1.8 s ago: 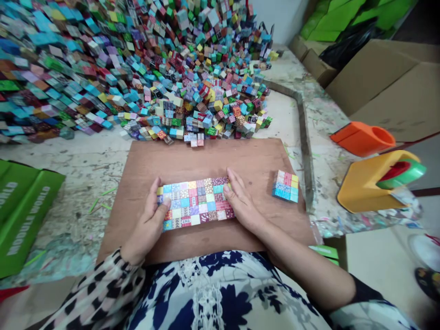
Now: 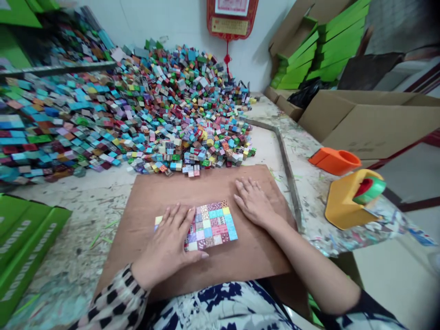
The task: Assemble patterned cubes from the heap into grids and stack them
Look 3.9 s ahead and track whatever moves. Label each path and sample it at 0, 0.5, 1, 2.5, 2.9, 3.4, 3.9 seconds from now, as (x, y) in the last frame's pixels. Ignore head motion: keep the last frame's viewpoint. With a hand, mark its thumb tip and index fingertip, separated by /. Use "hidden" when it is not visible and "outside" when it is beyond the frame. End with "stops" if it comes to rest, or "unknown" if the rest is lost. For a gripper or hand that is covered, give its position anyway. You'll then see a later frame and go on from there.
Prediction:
small cluster of patterned cubes: hidden hidden hidden hidden (235, 144) (225, 161) (223, 172)
left hand: (203, 254)/(196, 209) (135, 218)/(139, 217) (138, 221)/(141, 217) (139, 222)/(140, 218) (138, 225)/(138, 223) (175, 187)/(175, 185) (217, 170)/(217, 170)
right hand: (235, 197)/(235, 183) (261, 195)/(255, 193) (259, 194)/(251, 190) (231, 158)/(228, 141) (231, 151)/(226, 138) (224, 169)/(218, 158) (223, 183)/(218, 167)

